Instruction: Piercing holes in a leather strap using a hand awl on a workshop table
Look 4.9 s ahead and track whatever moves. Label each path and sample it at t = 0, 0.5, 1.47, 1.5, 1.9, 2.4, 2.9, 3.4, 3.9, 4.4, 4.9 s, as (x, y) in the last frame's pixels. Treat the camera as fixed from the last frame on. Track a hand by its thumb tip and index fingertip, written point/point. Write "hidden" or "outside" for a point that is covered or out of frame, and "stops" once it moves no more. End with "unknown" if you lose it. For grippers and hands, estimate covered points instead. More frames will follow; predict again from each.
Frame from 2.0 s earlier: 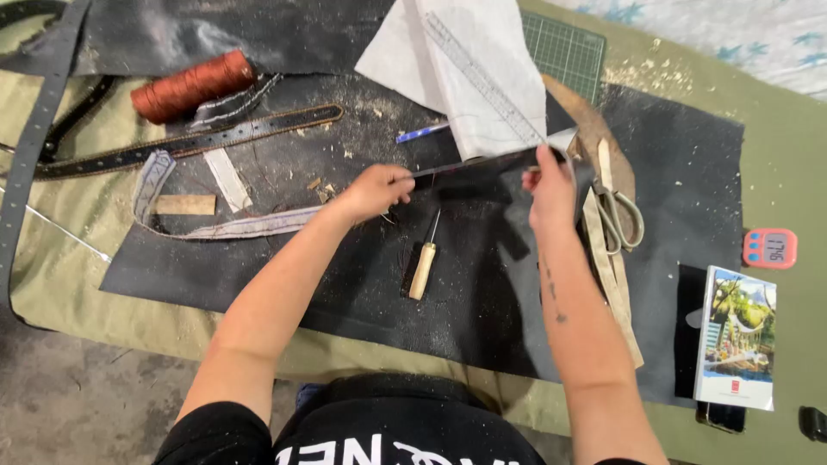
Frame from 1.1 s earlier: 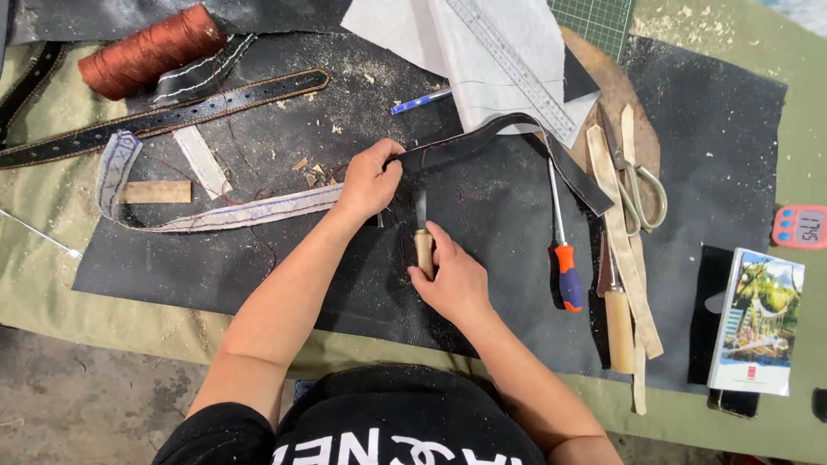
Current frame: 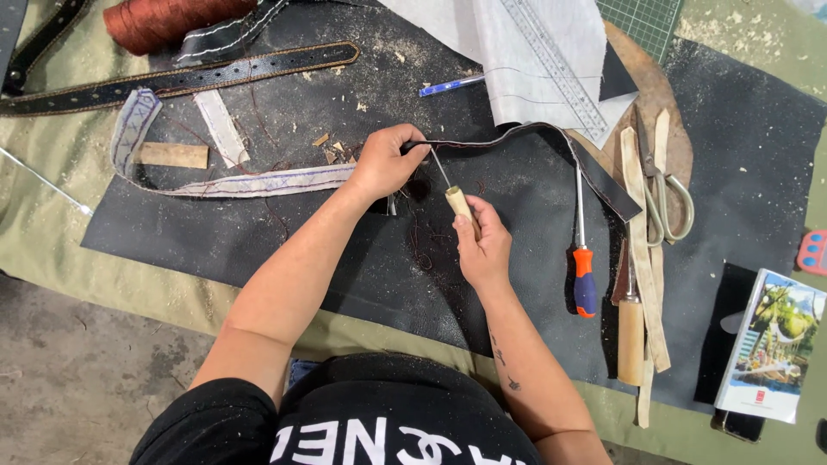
wooden-handled awl: (457, 201) (455, 200) (452, 197) (452, 197) (451, 198) (449, 197) (443, 191) (434, 183) stops
left hand: (421, 144)/(428, 146) (423, 146)/(430, 141) (421, 143)/(431, 135) (421, 144)/(431, 135) (421, 144)/(430, 137) (422, 143)/(431, 139) (414, 136)/(423, 132) (410, 133)/(418, 129) (409, 131)/(418, 128) stops
right hand: (462, 215)/(465, 199) (461, 214)/(463, 189) (461, 212)/(461, 186) (461, 212)/(460, 186) (460, 213)/(459, 185) (457, 212)/(455, 184) (454, 198)/(445, 175) (436, 198)/(436, 168) (449, 186)/(435, 169) (435, 193)/(436, 163) (447, 185)/(433, 169)

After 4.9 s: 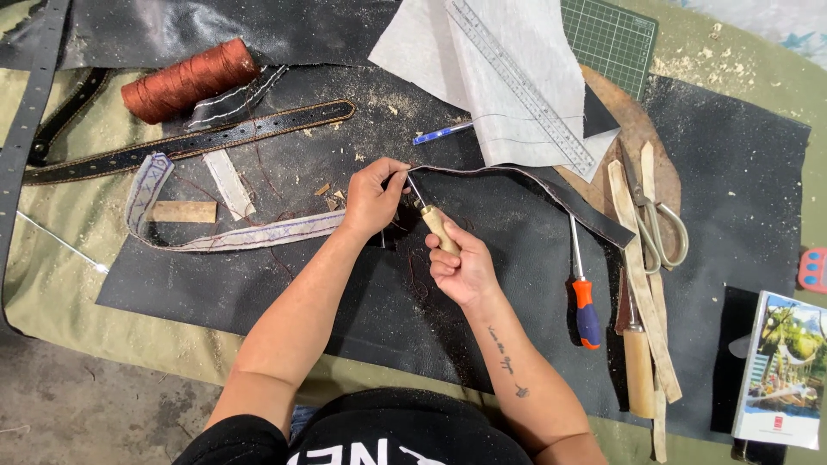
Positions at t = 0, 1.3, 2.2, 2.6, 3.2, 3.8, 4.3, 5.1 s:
left hand: (402, 173)/(411, 169) (403, 174)/(413, 162) (406, 174)/(409, 170) (406, 176)/(412, 174) (407, 179)/(412, 176) (407, 180)/(411, 164) (409, 182)/(415, 181) (413, 185)/(412, 185)
right hand: (445, 224)/(431, 209) (439, 231)/(438, 204) (430, 238)/(430, 211) (442, 233)/(432, 211) stops

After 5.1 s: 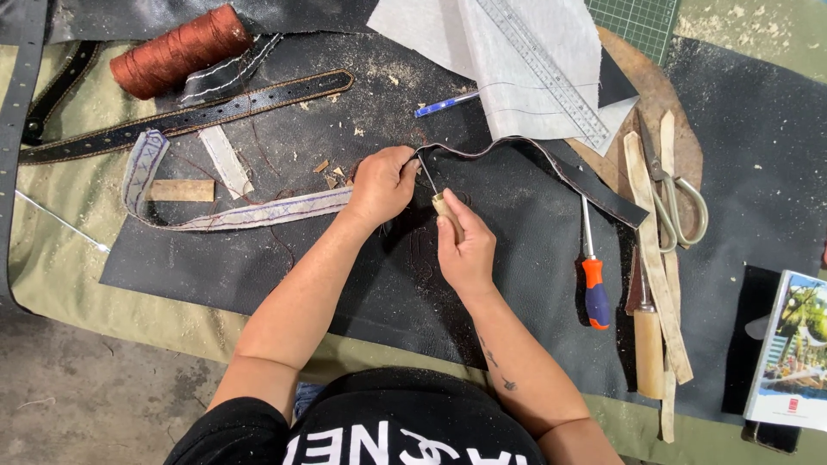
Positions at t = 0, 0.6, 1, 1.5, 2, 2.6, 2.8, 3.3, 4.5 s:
black leather strap: (478, 155) (478, 155) (479, 158) (478, 156) (481, 157) (482, 157) (488, 168) (475, 164) (476, 167)
thin brown thread: (419, 251) (419, 251) (419, 251) (419, 251) (419, 251) (419, 251) (419, 251) (411, 220) (408, 224)
left hand: (416, 162)/(416, 162) (417, 162)/(415, 158) (419, 163)/(417, 165) (422, 162)/(420, 161) (425, 166)/(423, 161) (427, 167)/(426, 166) (435, 176)/(435, 172) (405, 146)/(412, 133) (418, 157)/(420, 154)

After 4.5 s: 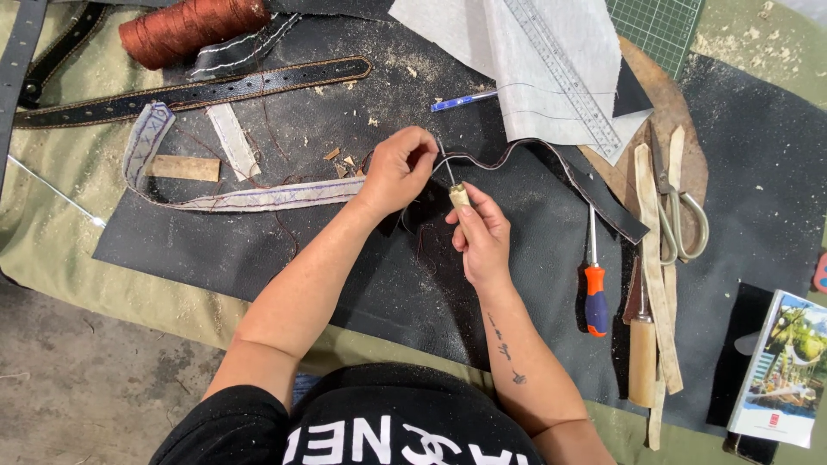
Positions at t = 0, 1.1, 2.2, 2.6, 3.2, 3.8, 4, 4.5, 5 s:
black leather strap: (492, 167) (496, 173) (489, 173) (487, 172) (481, 169) (483, 163) (479, 171) (478, 163) (484, 147)
left hand: (434, 152)/(437, 149) (441, 156)/(440, 149) (427, 146)/(431, 147) (423, 144)/(428, 145) (412, 145)/(421, 148) (412, 140)/(421, 144) (409, 141)/(417, 145) (411, 139)/(415, 138) (420, 145)/(423, 149)
right hand: (463, 207)/(464, 184) (463, 206)/(465, 183) (451, 212)/(453, 184) (450, 214)/(451, 186) (450, 214)/(454, 184) (459, 208)/(435, 196) (451, 217)/(454, 186) (458, 212)/(446, 195) (454, 213)/(461, 186)

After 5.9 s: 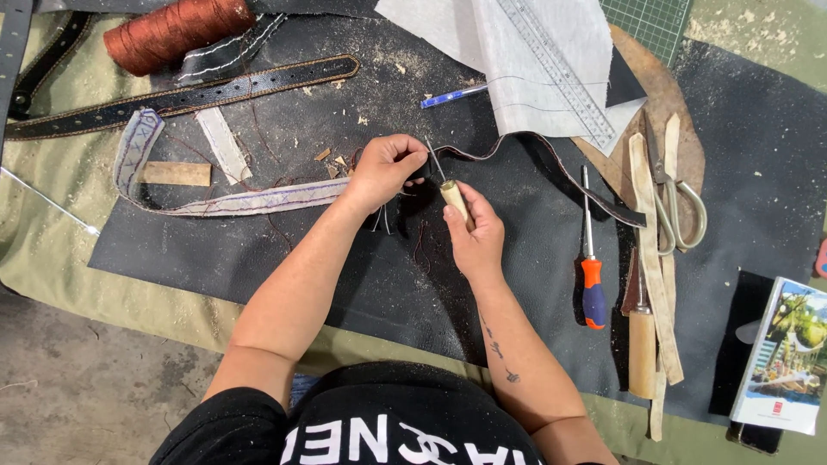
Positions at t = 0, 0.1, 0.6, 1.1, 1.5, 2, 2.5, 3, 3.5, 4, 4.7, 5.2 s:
black leather strap: (483, 158) (484, 156) (486, 155) (487, 155) (487, 158) (490, 162) (491, 163) (493, 162) (479, 144) (464, 134) (455, 141) (459, 145)
wooden-handled awl: (452, 195) (453, 195) (457, 194) (462, 192) (460, 192) (461, 191) (462, 191) (465, 191) (460, 193) (463, 200) (475, 213) (516, 226)
left hand: (423, 156)/(429, 159) (424, 155)/(430, 157) (420, 150)/(431, 145) (432, 162)/(431, 142) (431, 164)/(436, 162) (446, 173)/(444, 161) (444, 174)/(442, 171) (438, 173)/(449, 177) (422, 151)/(431, 150) (398, 138)/(407, 141) (392, 156)/(408, 151) (409, 169)/(418, 154)
right hand: (448, 206)/(455, 182) (448, 206)/(454, 183) (454, 204)/(459, 181) (459, 203)/(465, 180) (458, 204)/(464, 180) (460, 203)/(465, 180) (459, 203)/(465, 180) (462, 201)/(467, 179) (456, 202)/(468, 180) (461, 209)/(467, 192) (477, 224)/(483, 207) (415, 201)/(431, 184)

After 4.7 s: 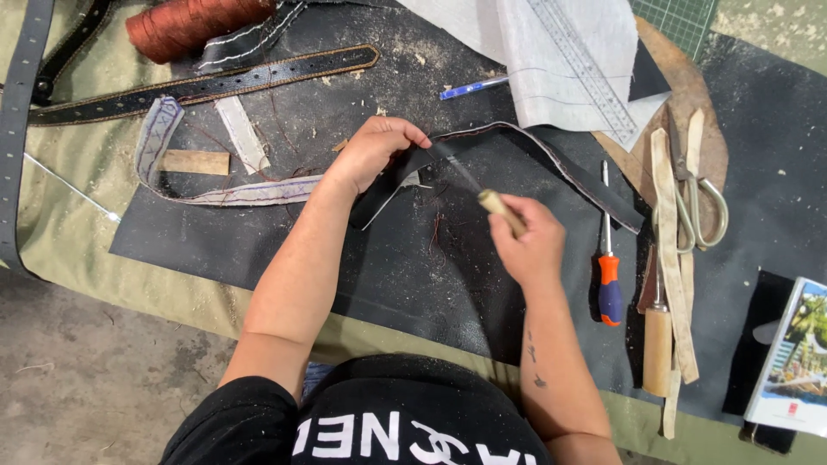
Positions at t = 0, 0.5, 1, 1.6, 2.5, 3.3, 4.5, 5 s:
wooden-handled awl: (494, 205) (536, 218) stops
thin brown thread: (437, 222) (434, 230) (436, 218) (438, 217) (441, 203) (449, 182) (438, 177) (442, 174)
left hand: (411, 146)/(427, 142) (427, 160)/(437, 145) (442, 170)/(453, 152) (445, 174)/(452, 153) (443, 167)/(448, 163) (446, 193)/(447, 163) (414, 184)/(413, 180) (419, 182)/(415, 177)
right hand: (495, 216)/(501, 200) (432, 192)/(449, 176) (468, 167)/(458, 161) (467, 155)/(466, 154) (464, 162)/(464, 160) (469, 159)/(469, 158) stops

